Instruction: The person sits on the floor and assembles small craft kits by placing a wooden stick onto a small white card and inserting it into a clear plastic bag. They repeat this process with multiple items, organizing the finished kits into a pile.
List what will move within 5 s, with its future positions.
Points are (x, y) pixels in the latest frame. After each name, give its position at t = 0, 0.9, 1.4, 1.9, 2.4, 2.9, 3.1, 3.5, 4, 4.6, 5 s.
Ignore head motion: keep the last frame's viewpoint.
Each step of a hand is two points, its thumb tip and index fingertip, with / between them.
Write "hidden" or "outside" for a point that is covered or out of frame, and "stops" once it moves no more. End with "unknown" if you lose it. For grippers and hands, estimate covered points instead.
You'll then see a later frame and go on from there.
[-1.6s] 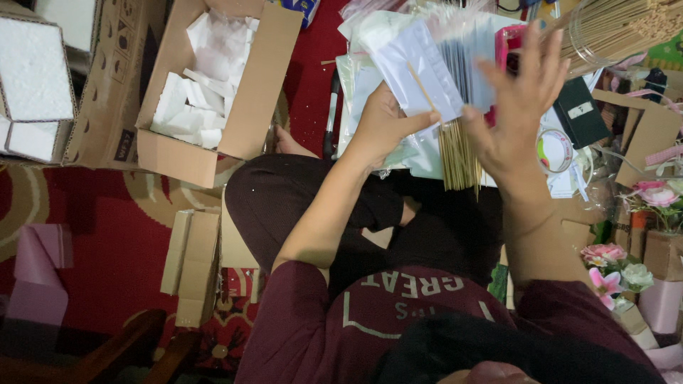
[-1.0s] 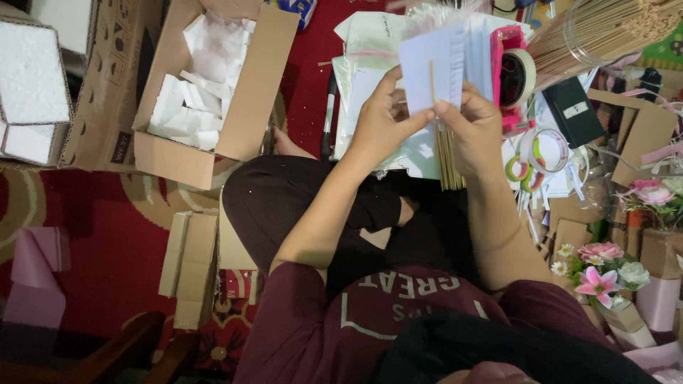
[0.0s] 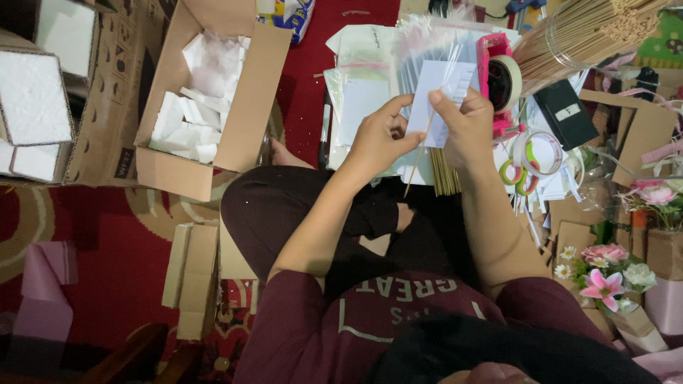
bagged white card with wooden stick: (440, 101) (452, 117) (573, 77) (511, 77) (478, 85) (471, 83) stops
white card in clear plastic bag: (361, 103) (361, 103) (361, 103) (361, 103) (361, 103) (361, 103) (361, 103) (361, 103) (374, 121) (385, 111) (387, 111)
left hand: (421, 140)/(416, 101) (466, 151)/(457, 142) (470, 87)/(513, 47) (463, 64)/(468, 71) (466, 72)/(469, 72) (404, 75)/(433, 50) (353, 104)/(350, 75) (362, 139)/(339, 103) (364, 140)/(348, 112) (375, 117)/(347, 81) (382, 121)/(360, 83)
right hand: (429, 94)/(435, 89) (476, 186)/(488, 173) (550, 158)/(558, 150) (505, 158)/(509, 145) (489, 157)/(492, 142) (488, 158)/(488, 147) (465, 152)/(463, 141) (376, 137)/(391, 103) (379, 120)/(402, 90) (390, 115)/(412, 73) (380, 119)/(411, 67)

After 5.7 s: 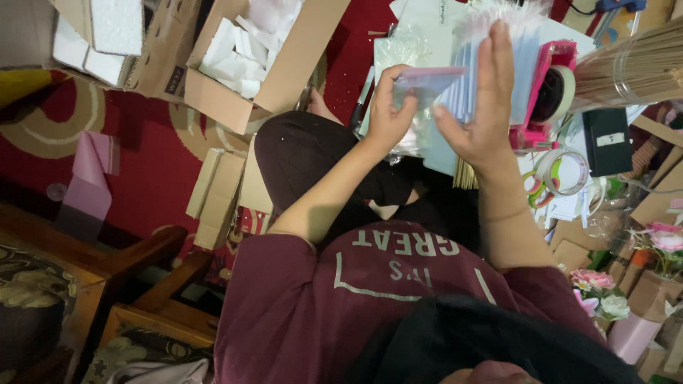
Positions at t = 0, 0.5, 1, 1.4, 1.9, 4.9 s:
white card in clear plastic bag: (429, 83) (434, 83) (431, 84) (428, 86) (430, 85) (411, 93)
left hand: (410, 96)/(411, 71) (416, 95)/(417, 71) (418, 93)/(417, 75) (413, 101)/(413, 76) (417, 95)/(415, 81) (527, 161)/(548, 127)
right hand: (433, 101)/(486, 42) (480, 105)/(531, 63) (434, 113)/(447, 81) (417, 115)/(437, 82) (419, 111)/(437, 80) outside/(657, 118)

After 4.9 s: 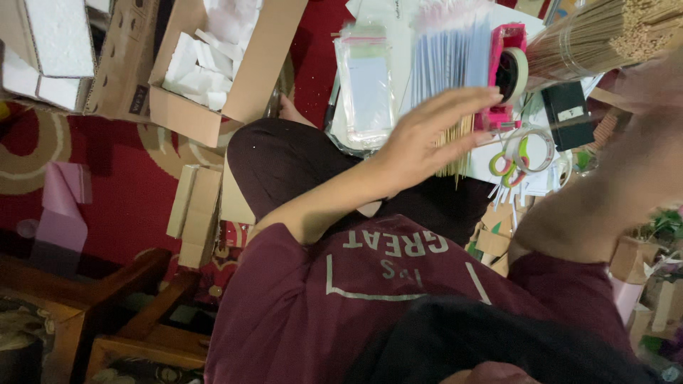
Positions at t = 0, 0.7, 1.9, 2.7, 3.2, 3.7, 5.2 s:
white card in clear plastic bag: (369, 91) (369, 91) (419, 39) (391, 80) (397, 94) (384, 95) (414, 105)
thin wooden stick: (555, 125) (357, 143) (391, 117) (406, 137) (421, 151) (433, 126) (451, 138)
left hand: (483, 138)/(497, 102) (365, 110)/(375, 96) (392, 109)/(398, 107) (392, 94)/(383, 78) (405, 103)/(397, 95) (396, 93)/(381, 82) (400, 109)/(398, 102)
right hand: (619, 65)/(595, 81) (376, 99)/(391, 76) (431, 48)/(444, 37) (401, 95)/(443, 31) (411, 123)/(445, 65) (422, 134)/(428, 109) (434, 132)/(438, 129)

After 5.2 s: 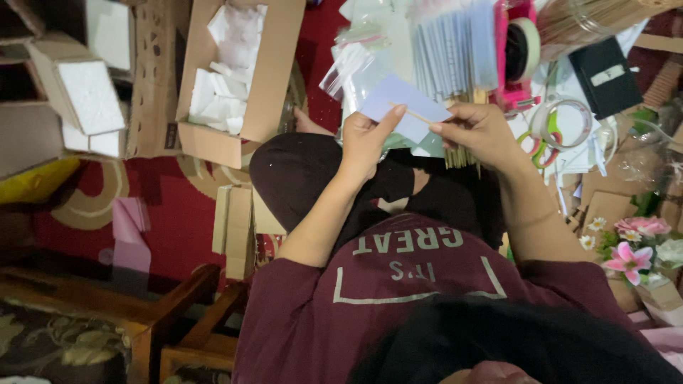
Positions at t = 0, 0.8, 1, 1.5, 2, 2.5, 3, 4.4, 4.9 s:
white card in clear plastic bag: (403, 108) (502, 117) (505, 117) (504, 116) (502, 115) (502, 115) (502, 114) (411, 101) (411, 102)
thin wooden stick: (454, 132) (519, 149) (519, 149) (519, 149) (516, 146) (516, 146) (515, 146) (449, 120) (451, 123)
left hand: (396, 112)/(393, 104) (502, 118)/(501, 114) (504, 117)/(500, 121) (503, 116)/(500, 121) (500, 114)/(501, 113) (502, 112)/(502, 110) (503, 111)/(502, 109) (402, 95)/(404, 103) (394, 99)/(395, 101)
right hand: (434, 129)/(438, 126) (536, 83)/(531, 87) (535, 84)/(533, 92) (535, 82)/(535, 83) (535, 106)/(541, 114) (533, 101)/(535, 109) (530, 109)/(531, 112) (466, 127)/(482, 87) (461, 128)/(478, 88)

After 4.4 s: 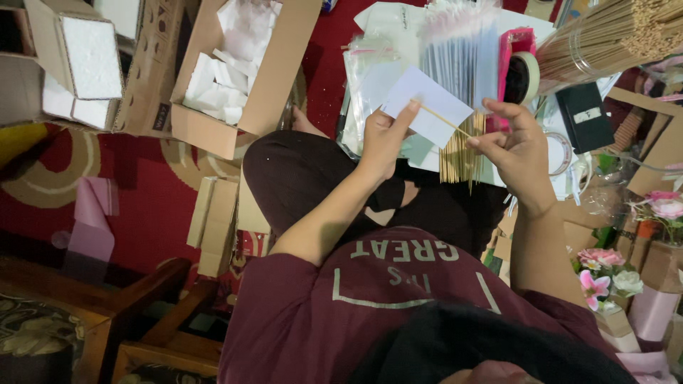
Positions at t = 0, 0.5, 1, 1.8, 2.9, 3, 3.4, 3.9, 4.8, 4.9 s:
white card in clear plastic bag: (427, 107) (423, 109) (419, 102) (415, 101) (407, 107) (407, 111) (399, 102) (413, 115) (438, 130) (457, 140)
thin wooden stick: (459, 129) (459, 133) (435, 116) (421, 106) (418, 115) (424, 121) (423, 118) (430, 120) (449, 175) (459, 184)
left hand: (420, 99)/(420, 107) (408, 104)/(408, 105) (406, 99)/(410, 100) (405, 100)/(411, 97) (406, 104)/(404, 97) (406, 105)/(405, 98) (398, 101)/(396, 103) (411, 114)/(404, 98) (439, 122)/(436, 110) (460, 130)/(458, 126)
right hand: (472, 139)/(491, 103) (468, 139)/(488, 104) (432, 109)/(431, 110) (419, 102)/(416, 95) (421, 105)/(414, 88) (428, 100)/(420, 80) (406, 112)/(423, 99) (412, 123)/(421, 114) (526, 109)/(529, 102) (552, 108)/(550, 108)

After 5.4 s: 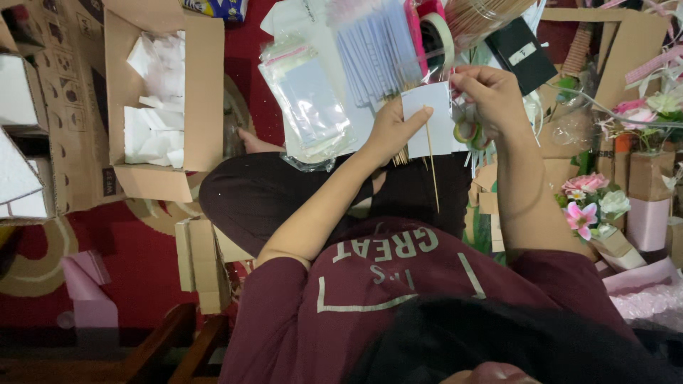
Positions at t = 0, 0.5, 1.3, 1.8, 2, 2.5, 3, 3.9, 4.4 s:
white card in clear plastic bag: (428, 119) (427, 120) (427, 118) (429, 117) (425, 117) (358, 96) (340, 103) (340, 101) (350, 102)
thin wooden stick: (432, 162) (431, 162) (432, 161) (431, 161) (433, 160) (404, 134) (383, 138) (383, 147) (364, 140)
left hand: (429, 109)/(430, 101) (427, 109)/(427, 116) (426, 105)/(428, 98) (426, 107)/(429, 101) (423, 105)/(426, 105) (352, 96)/(356, 87) (338, 102)/(342, 90) (364, 131)/(347, 104) (358, 133)/(325, 87)
right hand: (454, 77)/(453, 82) (453, 73)/(454, 80) (453, 94)/(452, 89) (456, 96)/(461, 107) (461, 104)/(456, 106) (405, 115)/(391, 114) (386, 119)/(367, 120) (385, 110)/(374, 89) (358, 124)/(360, 119)

